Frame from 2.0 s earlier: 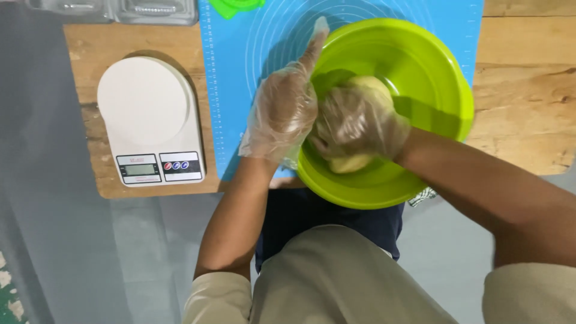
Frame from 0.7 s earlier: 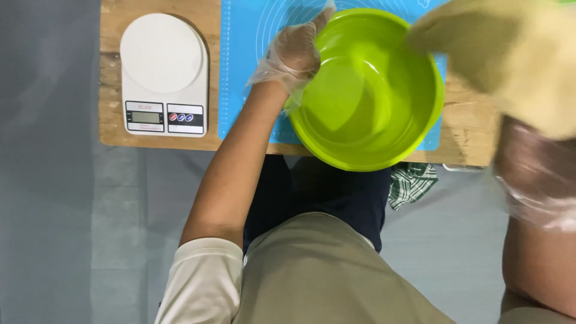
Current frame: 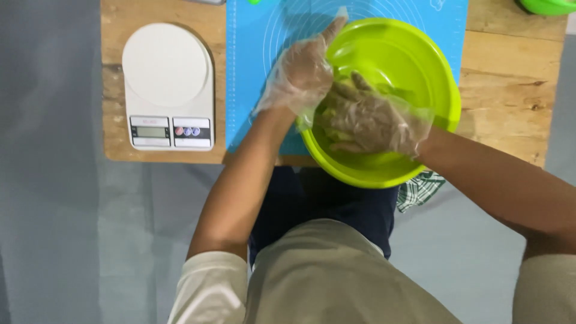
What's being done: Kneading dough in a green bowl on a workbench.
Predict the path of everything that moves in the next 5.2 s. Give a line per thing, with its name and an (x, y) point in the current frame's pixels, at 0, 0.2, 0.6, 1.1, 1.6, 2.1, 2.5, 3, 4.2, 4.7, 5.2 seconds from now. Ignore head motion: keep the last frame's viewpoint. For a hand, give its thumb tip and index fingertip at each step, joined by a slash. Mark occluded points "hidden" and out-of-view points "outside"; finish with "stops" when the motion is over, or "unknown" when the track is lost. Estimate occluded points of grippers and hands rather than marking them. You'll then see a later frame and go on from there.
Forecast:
pale yellow dough: (360, 119) (365, 118) (354, 116) (384, 105) (388, 101) (366, 102) (371, 108) (383, 98) (384, 103) (379, 87) (367, 87)
large lime green plastic bowl: (377, 103) (383, 105) (386, 112) (379, 108) (387, 103) (389, 111) (380, 115) (388, 99) (380, 99) (394, 89) (395, 94)
left hand: (319, 69)/(337, 12) (323, 70)/(336, 18) (319, 69)/(337, 39) (309, 75)/(330, 25) (326, 72)/(339, 22) (328, 65)/(342, 37) (311, 86)/(333, 33) (319, 70)/(331, 19) (310, 68)/(334, 14) (323, 61)/(340, 10) (322, 60)/(344, 12)
right hand: (337, 140)/(319, 124) (321, 128)/(314, 118) (315, 115)/(314, 87) (364, 124)/(368, 102) (351, 149)/(333, 124) (350, 67)/(330, 72) (360, 135)/(372, 113) (347, 144)/(339, 120) (429, 99)/(385, 99) (343, 106)/(348, 95) (327, 97)/(343, 101)

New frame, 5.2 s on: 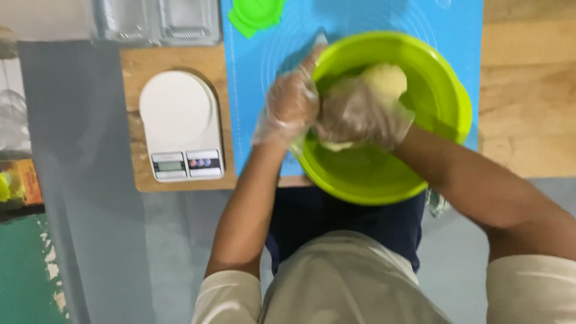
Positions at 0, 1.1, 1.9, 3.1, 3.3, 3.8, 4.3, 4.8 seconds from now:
pale yellow dough: (367, 101) (367, 125) (349, 112) (347, 76) (358, 88) (352, 122) (366, 109) (365, 102)
large lime green plastic bowl: (383, 118) (375, 109) (375, 108) (375, 104) (376, 102) (372, 109) (378, 103) (375, 110)
left hand: (303, 89)/(318, 40) (296, 90)/(308, 33) (294, 97)/(309, 36) (301, 87)/(308, 40) (299, 77)/(305, 34) (292, 84)/(303, 34) (296, 84)/(306, 36) (295, 89)/(305, 38)
right hand: (326, 114)/(343, 117) (324, 154)/(327, 124) (350, 114)/(359, 77) (346, 96)/(318, 85) (309, 88)/(327, 87) (365, 141)/(334, 125) (319, 129)/(338, 126) (345, 94)/(362, 97)

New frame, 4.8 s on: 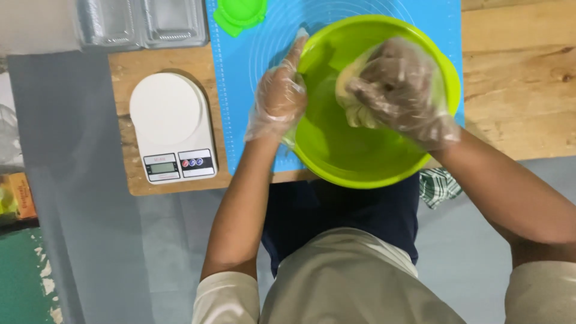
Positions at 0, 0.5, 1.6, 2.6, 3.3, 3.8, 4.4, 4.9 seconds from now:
pale yellow dough: (364, 90) (360, 129) (353, 114) (340, 121) (344, 120) (365, 102) (338, 107) (357, 106)
large lime green plastic bowl: (373, 102) (369, 103) (370, 109) (374, 100) (359, 98) (377, 88) (369, 90) (367, 88)
left hand: (292, 85)/(300, 33) (293, 89)/(300, 34) (289, 87)/(300, 36) (297, 78)/(307, 35) (289, 76)/(302, 25) (304, 65)/(311, 15) (291, 70)/(308, 17) (290, 73)/(303, 19)
right hand: (344, 82)/(361, 86) (362, 151)/(359, 129) (330, 110)/(358, 112) (305, 128)/(310, 106) (365, 146)/(352, 126) (323, 119)/(314, 94) (317, 88)/(336, 96) (334, 114)/(328, 68)

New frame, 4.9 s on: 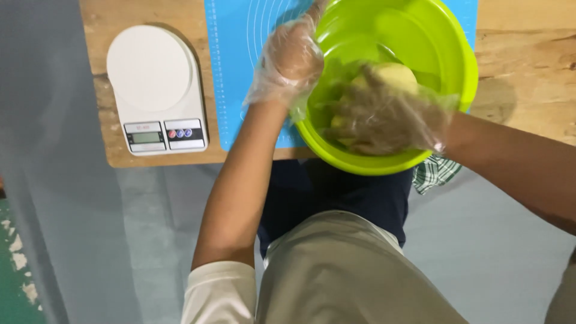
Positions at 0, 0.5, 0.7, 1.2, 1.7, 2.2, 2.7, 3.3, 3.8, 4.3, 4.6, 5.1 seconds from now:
pale yellow dough: (378, 101) (368, 71) (363, 75) (366, 104) (375, 92) (367, 90) (360, 118) (378, 125) (383, 120) (379, 81) (371, 113) (380, 89)
large lime green plastic bowl: (385, 79) (391, 80) (383, 84) (381, 89) (386, 85) (379, 90) (379, 93) (389, 88) (391, 90) (374, 88) (378, 89) (392, 91)
left hand: (299, 56)/outside (318, 58)/(322, 4) (304, 54)/outside (302, 69)/(324, 1) (306, 54)/outside (299, 54)/(324, 1) (299, 59)/(323, 3) (307, 64)/(327, 4) (307, 68)/(328, 4) (294, 62)/outside (298, 65)/(320, 0) (306, 63)/(328, 11)
right hand: (351, 109)/(347, 55) (326, 44)/outside (329, 36)/outside (373, 151)/(362, 128) (338, 116)/(332, 99) (317, 86)/(336, 99) (345, 101)/(348, 83) (377, 124)/(351, 100) (343, 91)/(356, 77) (369, 80)/(392, 78) (375, 141)/(354, 108) (330, 112)/(316, 104)

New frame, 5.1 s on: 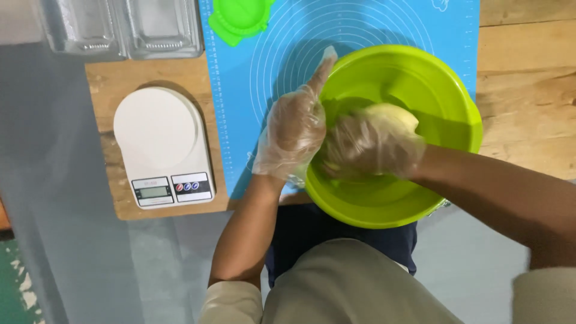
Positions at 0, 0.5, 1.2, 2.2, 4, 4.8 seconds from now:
pale yellow dough: (380, 132) (371, 150) (365, 144) (372, 158) (376, 141) (381, 159)
large lime green plastic bowl: (392, 137) (382, 133) (390, 130) (382, 129) (393, 126) (389, 127)
left hand: (305, 105)/(326, 58) (300, 103)/(323, 51) (309, 97)/(324, 46) (304, 102)/(321, 50) (310, 101)/(326, 45) (309, 101)/(329, 44)
right hand: (330, 154)/(316, 144) (366, 146)/(373, 127) (327, 166)/(342, 154) (382, 180)/(373, 163) (350, 123)/(364, 131) (441, 135)/(416, 139)

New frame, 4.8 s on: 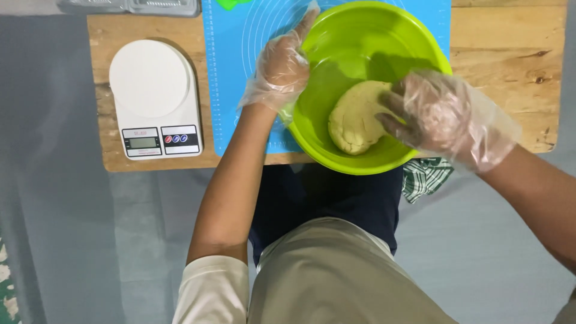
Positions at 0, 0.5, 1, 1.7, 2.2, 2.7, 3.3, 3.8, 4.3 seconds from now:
pale yellow dough: (362, 116) (352, 106) (337, 96) (349, 108) (337, 109) (352, 105) (357, 82) (351, 62) (356, 100)
large lime green plastic bowl: (368, 88) (371, 85) (370, 90) (372, 87) (372, 103) (367, 92) (380, 87) (370, 74) (364, 84)
left hand: (296, 64)/(313, 9) (294, 66)/(309, 11) (298, 68)/(311, 13) (299, 61)/(310, 8) (299, 77)/(312, 27) (296, 69)/(316, 12) (306, 66)/(317, 18) (294, 57)/(305, 2) (295, 66)/(309, 8)
right hand: (412, 83)/(391, 89) (328, 125)/(305, 126) (326, 58)/(342, 77) (323, 132)/(315, 110) (305, 94)/(316, 91) (379, 123)/(393, 114) (309, 98)/(318, 84) (342, 40)/(346, 52) (371, 131)/(349, 123)

